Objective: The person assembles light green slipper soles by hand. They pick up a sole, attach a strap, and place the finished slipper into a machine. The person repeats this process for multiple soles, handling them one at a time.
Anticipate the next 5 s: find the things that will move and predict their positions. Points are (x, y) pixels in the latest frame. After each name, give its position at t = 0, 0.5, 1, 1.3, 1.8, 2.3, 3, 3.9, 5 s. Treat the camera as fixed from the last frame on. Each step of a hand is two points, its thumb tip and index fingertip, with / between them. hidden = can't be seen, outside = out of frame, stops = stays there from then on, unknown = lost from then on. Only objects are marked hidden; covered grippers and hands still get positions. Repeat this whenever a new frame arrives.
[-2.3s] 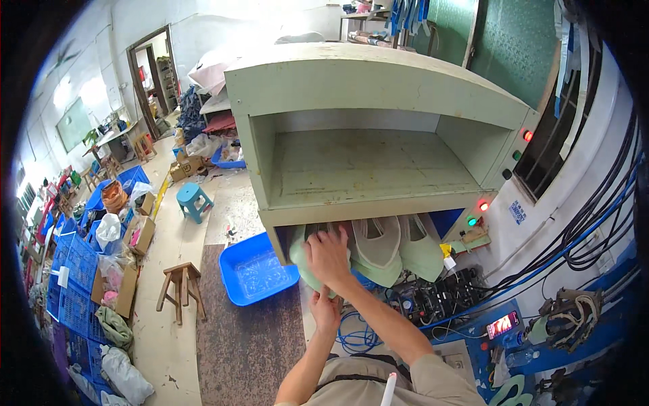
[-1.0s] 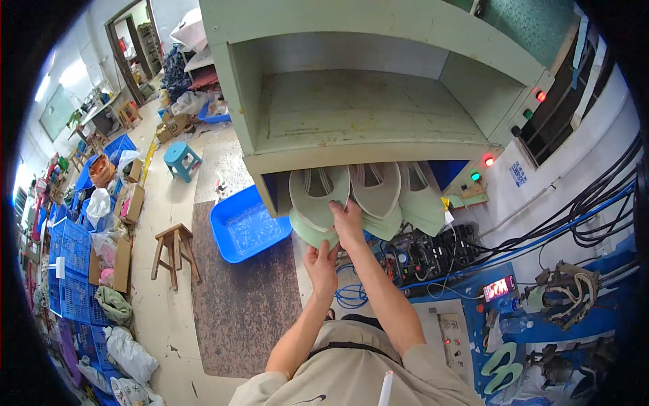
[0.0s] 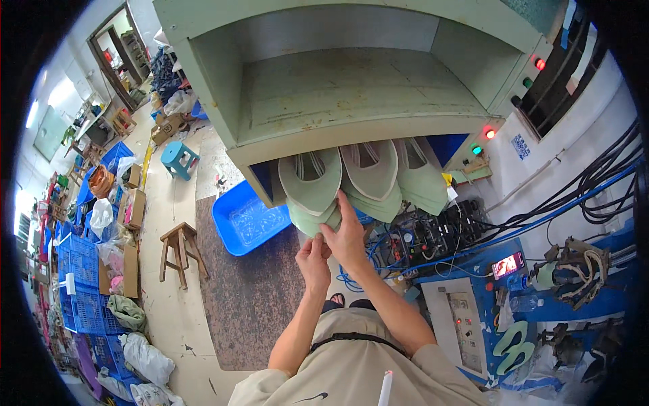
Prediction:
stack of light green shoe uppers: (313, 221) (312, 221) (327, 218) stops
light green shoe upper: (421, 179) (421, 179) (421, 179) (421, 179) (405, 176) (407, 177) (409, 164) (442, 177) (426, 159)
left hand: (316, 235)/(324, 238) (311, 237)/(321, 237) (332, 246)/(343, 243) (413, 230)/(414, 227) (425, 208)/(426, 206) (427, 207)/(429, 208) (426, 199)/(418, 193) (422, 197)/(414, 191) (386, 244)/(390, 241)
right hand: (324, 224)/(342, 190) (324, 231)/(336, 195) (406, 217)/(415, 202) (426, 185)/(430, 170) (395, 172)/(403, 170) (396, 167)/(402, 167) (396, 146)/(401, 147) (452, 184)/(445, 174) (430, 264)/(428, 258)

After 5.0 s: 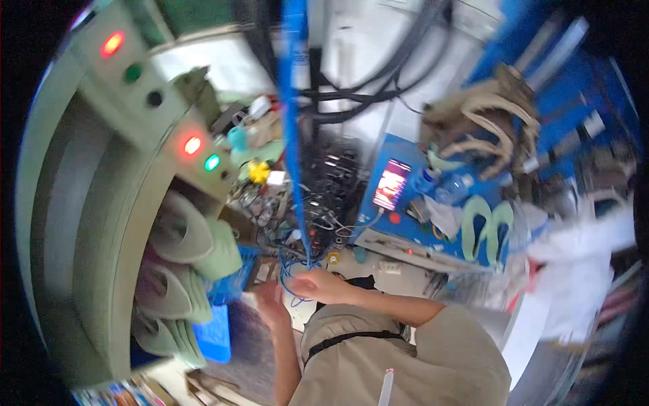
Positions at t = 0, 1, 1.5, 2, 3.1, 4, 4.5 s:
light green shoe upper: hidden (441, 164) (441, 164) (441, 164) (441, 164) (449, 152) (447, 251)
left hand: (261, 292)/(265, 282) (357, 313)/(354, 312) (361, 230)/(362, 229) (371, 177)/(373, 178) (370, 181)/(369, 180) (434, 187)/(437, 177) (397, 251)/(402, 246)
right hand: (295, 290)/(292, 282) (377, 289)/(375, 289) (408, 236)/(405, 231) (412, 202)/(402, 199) (411, 198)/(400, 195) (458, 255)/(452, 249) (491, 258)/(474, 251)

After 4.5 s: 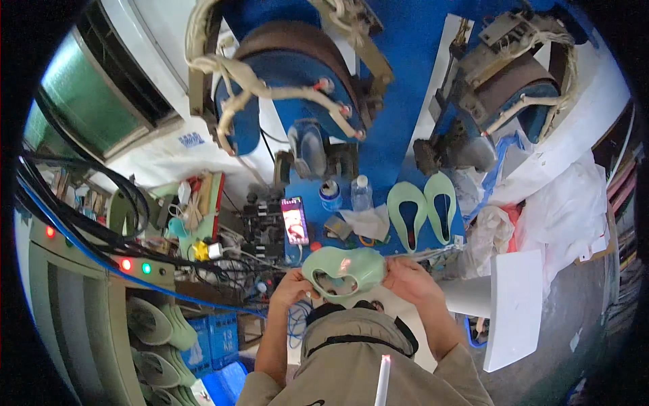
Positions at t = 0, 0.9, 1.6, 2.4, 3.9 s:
light green shoe upper: (345, 270) (400, 302) (410, 269) (412, 270) (398, 301)
left hand: (313, 282)/(318, 275) (381, 330)/(379, 329) (407, 283)/(409, 287) (412, 294)/(412, 295) (393, 296)/(394, 292)
right hand: (391, 261)/(370, 261) (411, 275)/(394, 278) (412, 270)/(409, 269) (416, 260)/(412, 261) (425, 267)/(427, 250)

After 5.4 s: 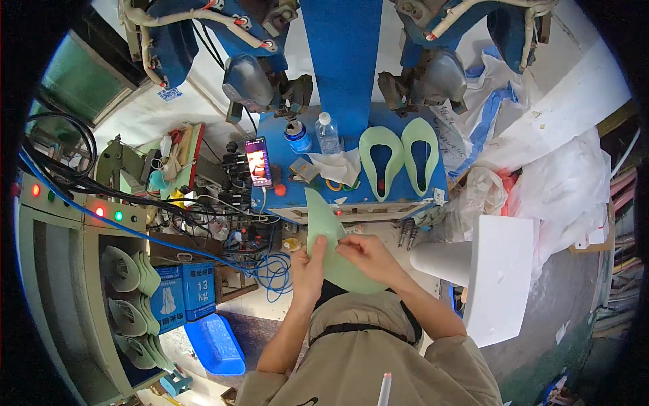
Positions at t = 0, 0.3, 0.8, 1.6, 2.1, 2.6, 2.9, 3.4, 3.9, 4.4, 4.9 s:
light green shoe upper: (335, 249) (334, 241) (339, 229) (401, 264) (390, 263) (382, 246) (393, 251) (431, 256) (484, 268) (502, 255) (512, 255)
left hand: (324, 239)/(331, 239) (327, 234)/(331, 239) (338, 209)/(343, 214) (396, 255)/(399, 256) (377, 250)/(381, 253) (360, 232)/(369, 231) (372, 234)/(382, 233) (418, 261)/(421, 253) (480, 258)/(480, 252) (503, 231)/(501, 225) (458, 217)/(460, 214)
right hand: (339, 250)/(339, 252) (335, 247)/(336, 251) (341, 253)/(341, 248) (433, 259)/(433, 253) (429, 250)/(425, 246) (433, 235)/(428, 232) (447, 245)/(442, 240) (437, 285)/(451, 268) (499, 287)/(499, 271) (526, 263)/(520, 263) (534, 280)/(534, 278)

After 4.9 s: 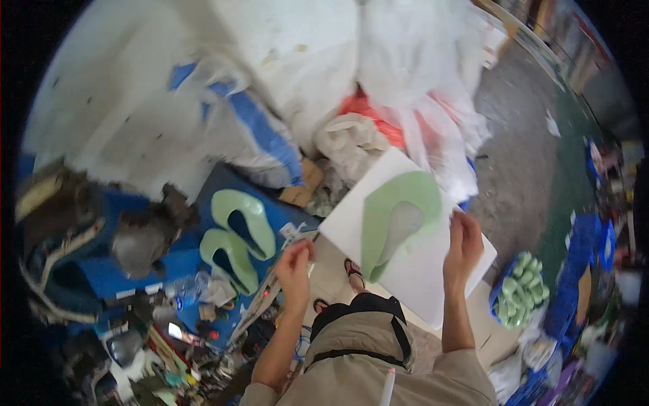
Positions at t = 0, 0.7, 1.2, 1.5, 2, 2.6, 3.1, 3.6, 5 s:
light green shoe upper: hidden outside outside outside outside outside (211, 389) (144, 360) (131, 333)
left hand: (306, 253)/(307, 245) (243, 384)/(240, 375) outside outside outside outside (251, 399)/(248, 392) (190, 340)/(195, 332) (166, 308)/(163, 301)
right hand: (448, 223)/(449, 216) outside outside outside outside outside (195, 372)/(187, 366) (119, 361)/(111, 365) (122, 355)/(109, 342)

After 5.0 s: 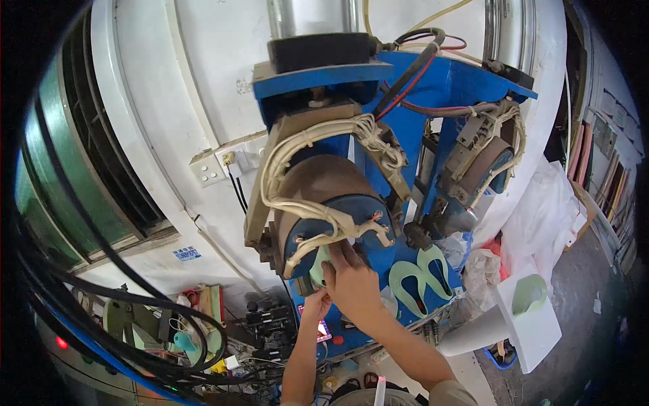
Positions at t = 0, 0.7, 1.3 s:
left hand: (326, 286)/(327, 279) (319, 290)/(320, 284) (312, 289)/(317, 281)
right hand: (331, 266)/(338, 241) (352, 279)/(347, 269) (348, 282)/(348, 272)

